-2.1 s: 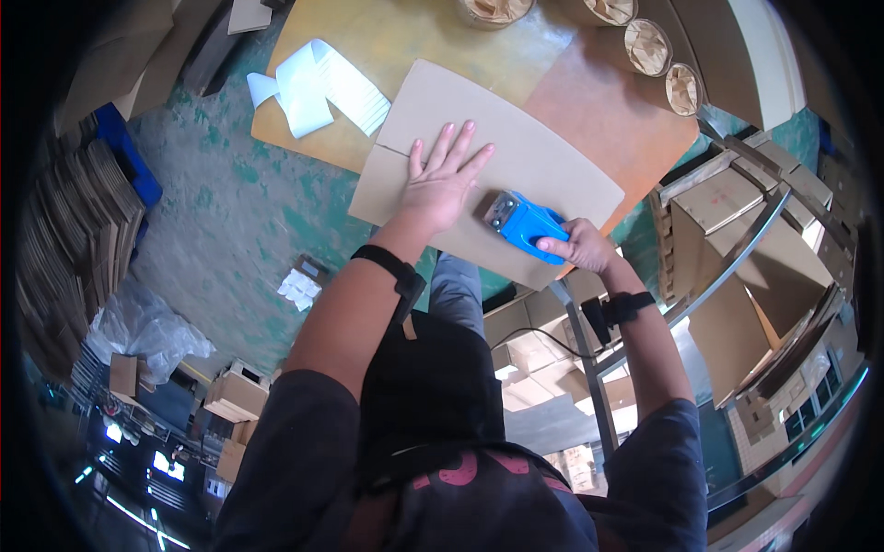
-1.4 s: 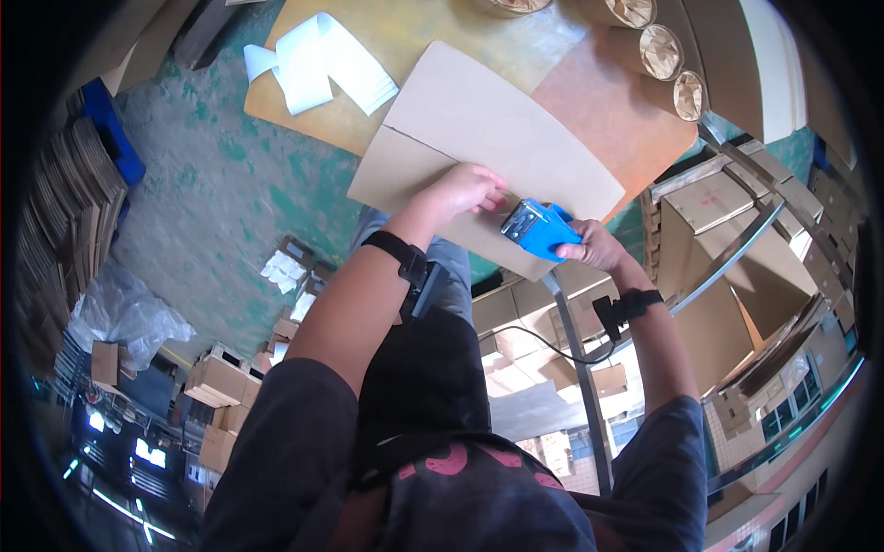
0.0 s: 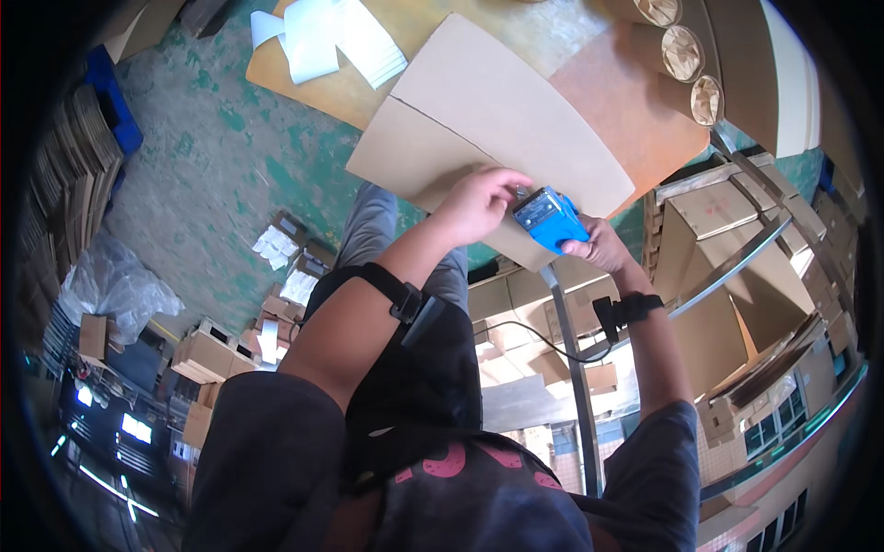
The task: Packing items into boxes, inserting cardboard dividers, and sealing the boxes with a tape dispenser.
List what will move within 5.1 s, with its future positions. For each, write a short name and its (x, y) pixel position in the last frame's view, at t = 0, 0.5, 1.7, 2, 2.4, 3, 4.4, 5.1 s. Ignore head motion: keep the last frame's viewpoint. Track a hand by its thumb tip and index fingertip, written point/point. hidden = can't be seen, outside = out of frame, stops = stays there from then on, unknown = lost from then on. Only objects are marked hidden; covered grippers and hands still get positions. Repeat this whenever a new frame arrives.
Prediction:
large cardboard box: (490, 144) (490, 144) (492, 143) (513, 140) (496, 160) (478, 159) (426, 117) (465, 178)
blue tape dispenser: (551, 219) (548, 218) (439, 137) (454, 144) (612, 264) (637, 207) (656, 154) (656, 154)
left hand: (508, 203)/(524, 189) (517, 184)/(513, 182) (404, 61)/(403, 61) (438, 59)/(428, 57) (418, 60)/(388, 50) (411, 58)/(396, 58) (428, 32)/(394, 4) (482, 320)/(490, 310)
right hand: (561, 250)/(560, 238) (560, 247)/(559, 239) (452, 148)/(489, 182) (458, 149)/(477, 182) (604, 256)/(615, 273) (618, 208)/(619, 216) (436, 331)/(423, 326) (447, 339)/(439, 333)

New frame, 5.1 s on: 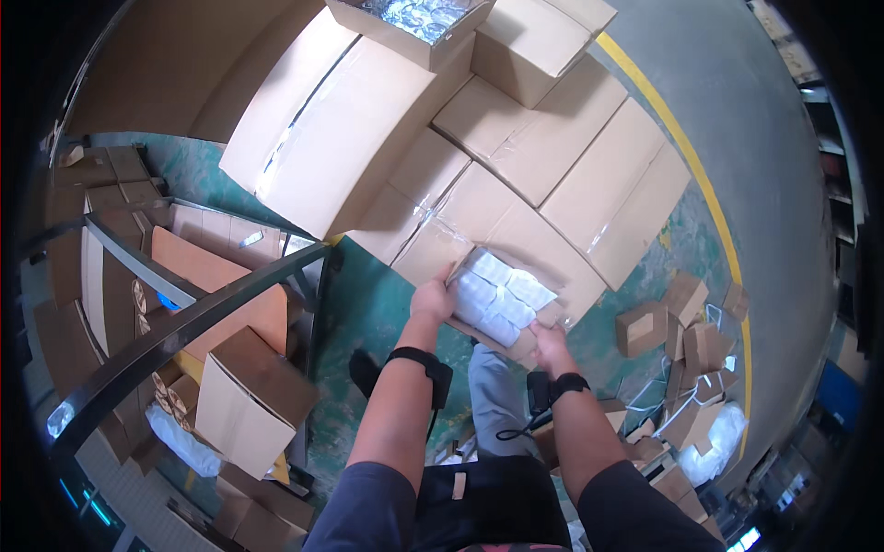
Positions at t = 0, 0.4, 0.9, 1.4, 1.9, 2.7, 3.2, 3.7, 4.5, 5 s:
large cardboard box: (251, 403) (251, 403) (251, 403) (251, 403) (263, 410) (412, 446) (656, 280) (653, 133) (655, 130) (653, 141)
small open box of white packets: (500, 299) (444, 287) (292, 135) (301, 133) stops
left hand: (455, 286)/(447, 269) (376, 306)/(372, 290) (270, 222)/(262, 217) (239, 463)/(245, 472) (203, 419)/(211, 407) (301, 386)/(305, 379) (667, 109)/(645, 109) (581, 101)/(551, 48) (558, 124)/(563, 86) (274, 495)/(278, 494)
right hand: (527, 320)/(533, 321) (522, 297)/(519, 274) (376, 97)/(386, 87) (338, 392)/(356, 387) (307, 368)/(312, 377) (551, 421)/(524, 408) (677, 356)/(661, 339) (701, 213)/(675, 224) (692, 215)/(714, 218) (410, 446)/(401, 430)

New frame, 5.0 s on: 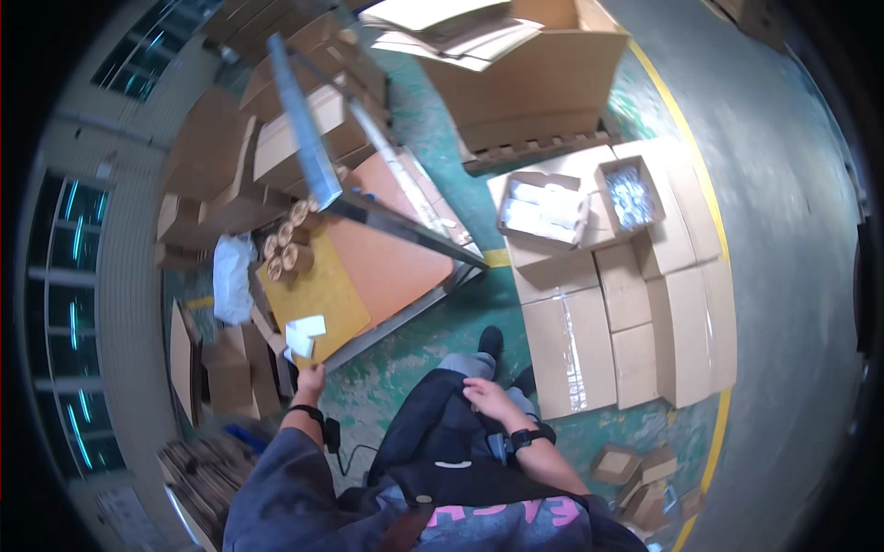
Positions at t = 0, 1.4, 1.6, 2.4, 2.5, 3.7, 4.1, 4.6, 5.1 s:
large cardboard box: (185, 359) (185, 359) (192, 368) (185, 362) (181, 354) (252, 317) (297, 288) (325, 253) (318, 273)
left hand: (324, 364)/(321, 367) (359, 484)/(359, 484) (275, 486)/(283, 485) (197, 425)/(212, 410) (198, 420)/(212, 405) (220, 288)/(241, 292) (259, 309)/(249, 290) (290, 309)/(290, 294) (260, 309)/(268, 304)
right hand: (466, 391)/(464, 382) (207, 320)/(213, 317) (200, 327)/(208, 328) (188, 356)/(189, 351) (191, 356)/(192, 351) (284, 331)/(288, 321) (323, 246)/(319, 243) (324, 196)/(350, 203) (345, 233)/(352, 218)

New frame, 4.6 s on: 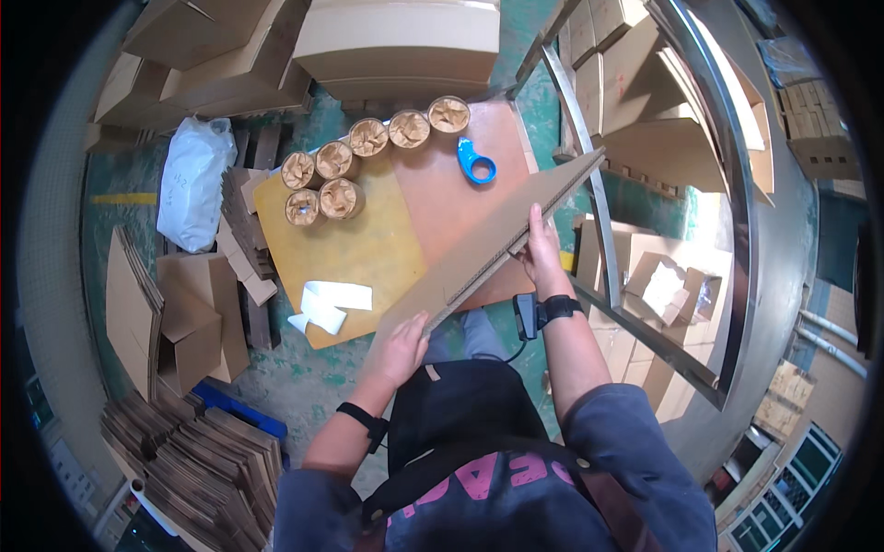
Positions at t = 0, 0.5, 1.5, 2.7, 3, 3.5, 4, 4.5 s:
blue tape dispenser: (475, 163) (475, 163) (475, 163) (470, 161) (486, 143) (501, 277) (477, 277) (390, 281)
large cardboard box: (477, 262) (452, 285) (439, 285) (420, 239) (417, 251) (411, 259) (408, 265) (426, 261)
left hand: (425, 339)/(422, 315) (350, 323)/(353, 308) (470, 257)/(397, 271) (448, 270)/(428, 246) (447, 266)/(428, 240) (444, 258)/(443, 248) (445, 269)/(447, 271) (352, 267)/(346, 272)
right hand: (532, 205)/(528, 209) (559, 280)/(553, 250) (481, 249)/(472, 219) (472, 186)/(480, 177) (511, 150)/(512, 153) (516, 255)/(530, 266) (492, 258)/(515, 268) (402, 273)/(435, 272)

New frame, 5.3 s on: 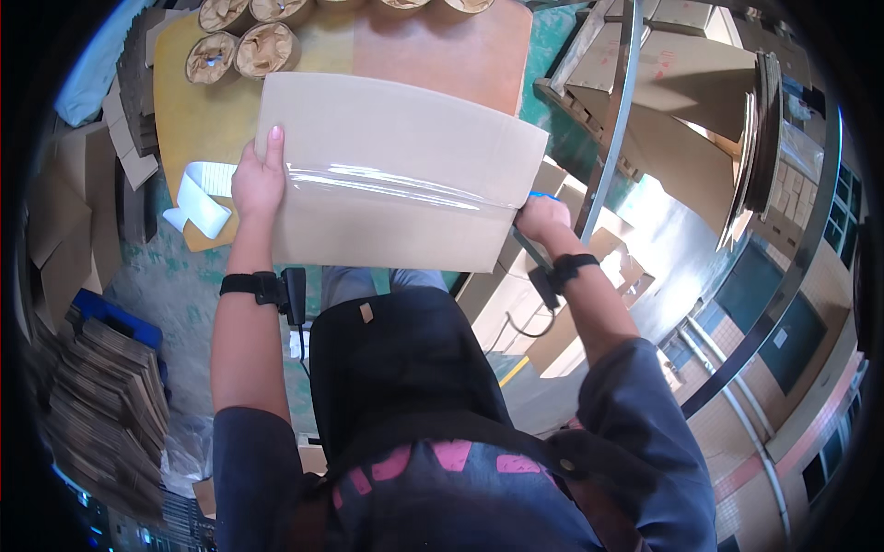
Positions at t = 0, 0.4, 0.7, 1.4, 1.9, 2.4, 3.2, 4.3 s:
blue tape dispenser: (543, 200) (597, 264) (633, 315) (705, 455) (583, 292) (606, 263) stops
large cardboard box: (401, 177) (389, 144) (374, 175) (345, 150) stops
flat cardboard sheet: hidden hidden hidden (741, 109) (741, 109) (744, 110) (633, 163) (365, 142)
left hand: (277, 130)/(260, 141) (179, 244)/(211, 208) (195, 225)/(236, 211) (238, 237)/(239, 237) (367, 282)/(353, 266) (406, 340)/(387, 324) (392, 316)/(375, 298) (217, 319)/(224, 321)
right hand: (516, 214)/(532, 214) (534, 244)/(545, 228) (512, 241)/(514, 228) (694, 489)/(688, 472) (573, 300)/(578, 300) (742, 212)/(766, 217) (856, 305)/(840, 280) (532, 480)/(556, 462)

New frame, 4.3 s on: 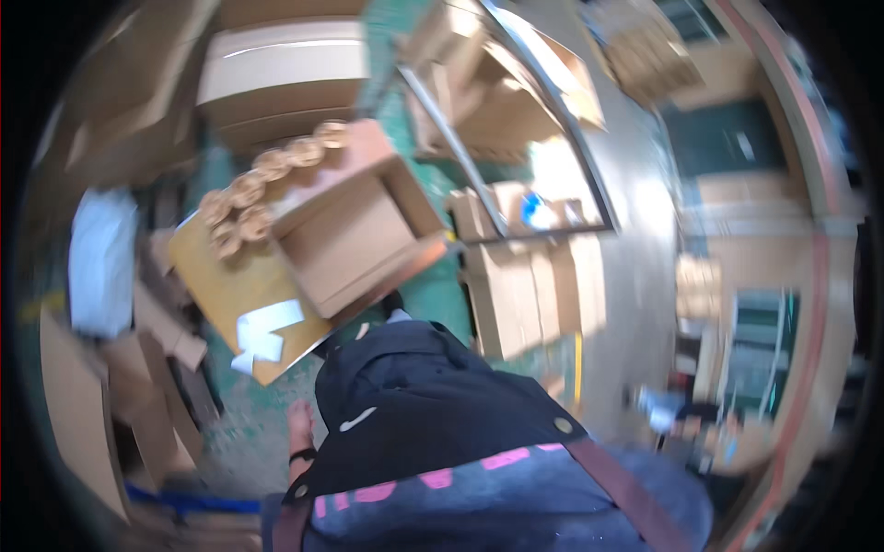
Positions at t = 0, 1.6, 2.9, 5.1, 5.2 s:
slotted cardboard divider: hidden (176, 333) (372, 247) (324, 262) (324, 262)
left hand: (308, 400)/(314, 402) (192, 340)/(185, 353) (345, 261)/(331, 276) (251, 242)/(244, 205) (250, 242)/(244, 206)
right hand: (612, 380)/(620, 357) (450, 239)/(459, 239) (391, 229)/(390, 244) (286, 224)/(252, 229) (282, 226)/(251, 231)

